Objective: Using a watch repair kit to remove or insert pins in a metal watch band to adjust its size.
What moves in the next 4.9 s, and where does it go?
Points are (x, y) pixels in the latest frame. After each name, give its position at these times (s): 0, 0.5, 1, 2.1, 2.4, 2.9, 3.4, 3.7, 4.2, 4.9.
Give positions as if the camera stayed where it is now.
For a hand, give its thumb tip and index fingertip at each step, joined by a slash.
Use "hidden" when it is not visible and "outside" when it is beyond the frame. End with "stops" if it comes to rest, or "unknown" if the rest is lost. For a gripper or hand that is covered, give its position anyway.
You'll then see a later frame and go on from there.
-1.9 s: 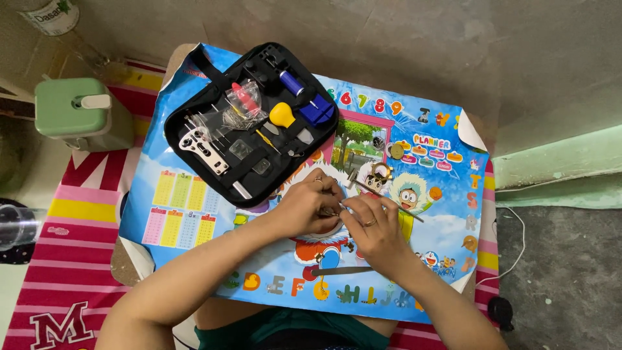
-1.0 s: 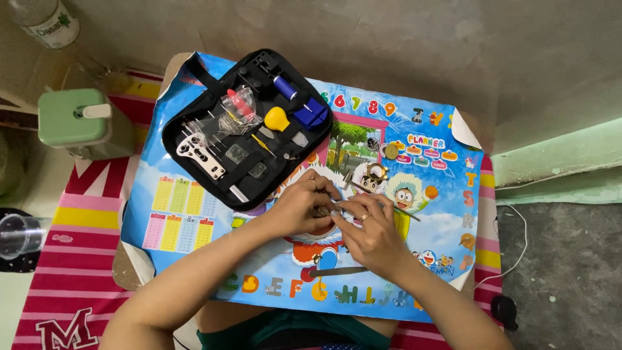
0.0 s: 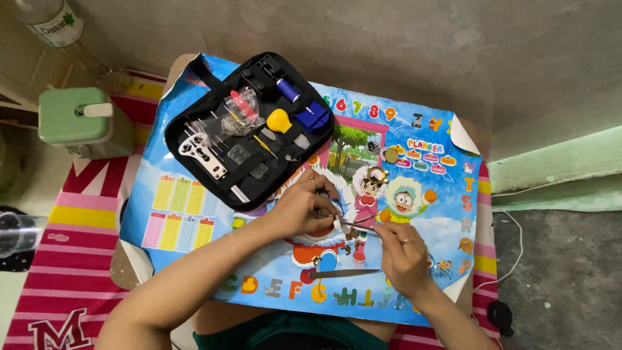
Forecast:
gold metal watch band: (323, 214) (321, 214) (322, 213) (321, 213) (323, 214) (324, 209) (315, 198) (309, 191) (309, 191) (315, 184)
small metal hammer: (374, 231) (375, 227) (377, 231) (381, 227) (377, 227) (381, 224) (390, 219) stops
left hand: (336, 219)/(335, 217) (335, 219)/(335, 217) (335, 220)/(335, 217) (335, 218)/(332, 218) (334, 218)/(333, 216) (333, 217)/(332, 213) (339, 202)/(336, 200) (335, 192)/(328, 194) (334, 189)/(325, 190) (329, 180)/(330, 182)
right hand: (388, 233)/(380, 223) (390, 230)/(380, 222) (391, 231)/(383, 225) (390, 230)/(387, 225) (386, 229)/(380, 223) (388, 229)/(381, 224) (393, 214)/(388, 213) (389, 221)/(385, 222) (371, 224)/(372, 226) (379, 218)/(378, 218)

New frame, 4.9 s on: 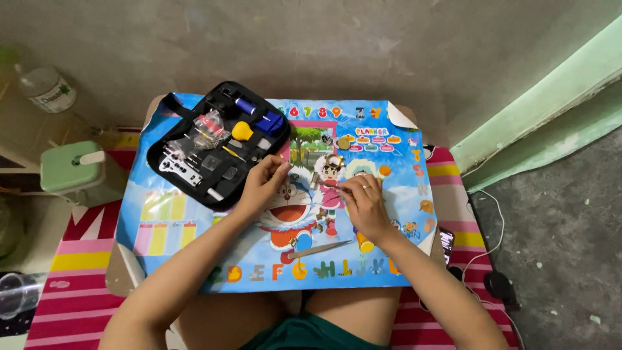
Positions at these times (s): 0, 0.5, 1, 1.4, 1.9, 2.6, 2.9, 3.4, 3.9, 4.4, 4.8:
gold metal watch band: (279, 171) (281, 166) (282, 173) (279, 173) (281, 182) (285, 186) (284, 183) (287, 188) (291, 190) (294, 193) (294, 198)
left hand: (289, 164)/(291, 166) (295, 169)/(295, 164) (294, 172)/(295, 170) (293, 172)/(295, 168) (292, 180)/(292, 178) (297, 184)/(292, 184) (297, 183)/(292, 183) (299, 188)/(299, 186) (302, 195)/(304, 192) (305, 195)/(309, 192) (304, 199)/(306, 195)
right hand: (339, 189)/(339, 189) (331, 200)/(325, 201) (333, 187)/(329, 187) (325, 179)/(319, 183) (322, 186)/(320, 191) (325, 191)/(322, 193) (323, 199)/(320, 201) (321, 205)/(317, 206) (319, 204)/(312, 205) (318, 193)/(311, 192) (316, 196)/(312, 196)

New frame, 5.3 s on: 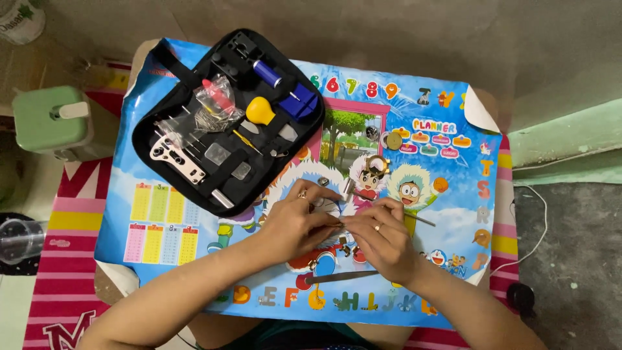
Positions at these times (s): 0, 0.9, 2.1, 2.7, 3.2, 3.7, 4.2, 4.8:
left hand: (336, 226)/(337, 221) (344, 226)/(338, 223) (334, 228)/(335, 224) (339, 233)/(335, 226) (339, 235)/(331, 232) stops
right hand: (349, 224)/(347, 230) (369, 211)/(364, 213) (357, 224)/(345, 223) (345, 228)/(338, 223) (352, 229)/(341, 226) (344, 230)/(334, 229) stops

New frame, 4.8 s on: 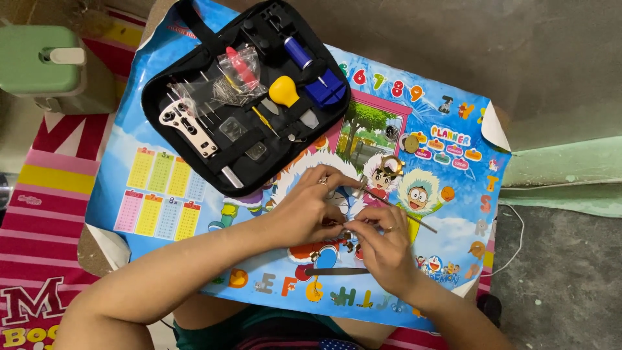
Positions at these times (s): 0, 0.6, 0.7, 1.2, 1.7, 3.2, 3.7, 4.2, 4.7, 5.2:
small metal hammer: (398, 209) (398, 209) (398, 209) (398, 209) (400, 207) (395, 224) (397, 227) (413, 197) stops
left hand: (351, 232)/(340, 226) (346, 227)/(341, 221) (346, 226)/(342, 220) (347, 225)/(347, 220) (345, 221)/(345, 216) (346, 218)/(345, 214) (346, 217)/(345, 214) (349, 214)/(347, 210) (334, 165)/(335, 169) (355, 245)/(350, 234)
right hand: (358, 226)/(348, 220) (349, 234)/(341, 222) (349, 236)/(342, 221) (351, 235)/(350, 227) (370, 221)/(364, 215) (389, 220)/(378, 218) (388, 224)/(378, 219) (409, 191)/(401, 190) (404, 192)/(398, 188) (360, 242)/(354, 236)

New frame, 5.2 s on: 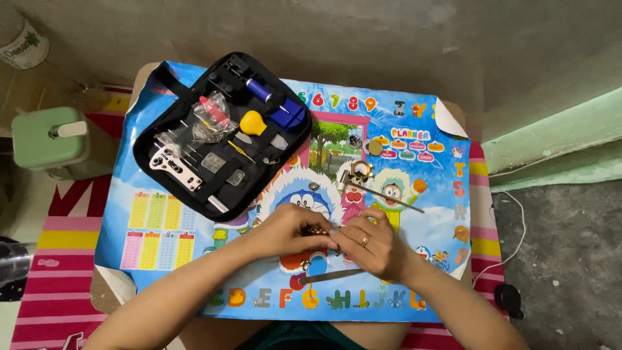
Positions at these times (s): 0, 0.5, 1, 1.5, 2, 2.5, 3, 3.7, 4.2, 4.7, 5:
gold metal watch band: (315, 230) (315, 211) (319, 225) (323, 230) (319, 234) (322, 232) (325, 225) (330, 226) (331, 227) (332, 222) (327, 223)
thin steel pin punch: hidden (356, 243) (352, 239) (347, 236) (344, 232) (348, 230) (349, 231) (344, 226) (343, 224) (345, 222) (352, 225)
left hand: (335, 245)/(330, 236) (323, 217)/(324, 214) (324, 211)/(329, 218) (329, 216)/(332, 224) (329, 220)/(332, 229) (329, 223)/(335, 228) (329, 218)/(334, 224) (332, 221)/(338, 227) (333, 223)/(339, 226) (335, 223)/(340, 223) (339, 229)/(340, 224)
right hand: (337, 241)/(331, 236) (358, 212)/(356, 215) (373, 246)/(349, 228) (355, 242)/(353, 233) (348, 240)/(351, 232) (350, 238)/(354, 232) (350, 239)/(351, 229) (347, 236)/(345, 224) (345, 235)/(344, 225) (348, 229)/(346, 222) (359, 229)/(354, 216)

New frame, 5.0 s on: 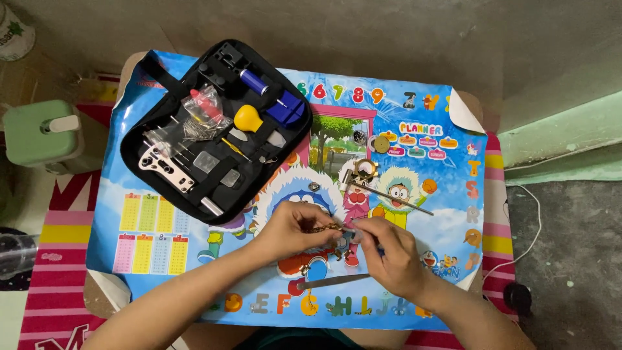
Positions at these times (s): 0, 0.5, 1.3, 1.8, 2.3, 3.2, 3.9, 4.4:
gold metal watch band: (327, 228) hidden hidden (310, 221) (318, 216) (319, 238) stops
left hand: (339, 235)/(340, 230) (334, 225)/(323, 232) (327, 218)/(329, 213) (324, 223)/(334, 199) (325, 231)/(330, 191) (325, 219)/(340, 214) (327, 219)/(344, 220) (327, 218)/(338, 212)
right hand: (360, 236)/(355, 222) (333, 234)/(333, 227) (348, 208)/(348, 209) (359, 224)/(349, 212) (364, 235)/(362, 224) (352, 240)/(352, 232) (343, 247)/(343, 238) (336, 243)/(342, 236)

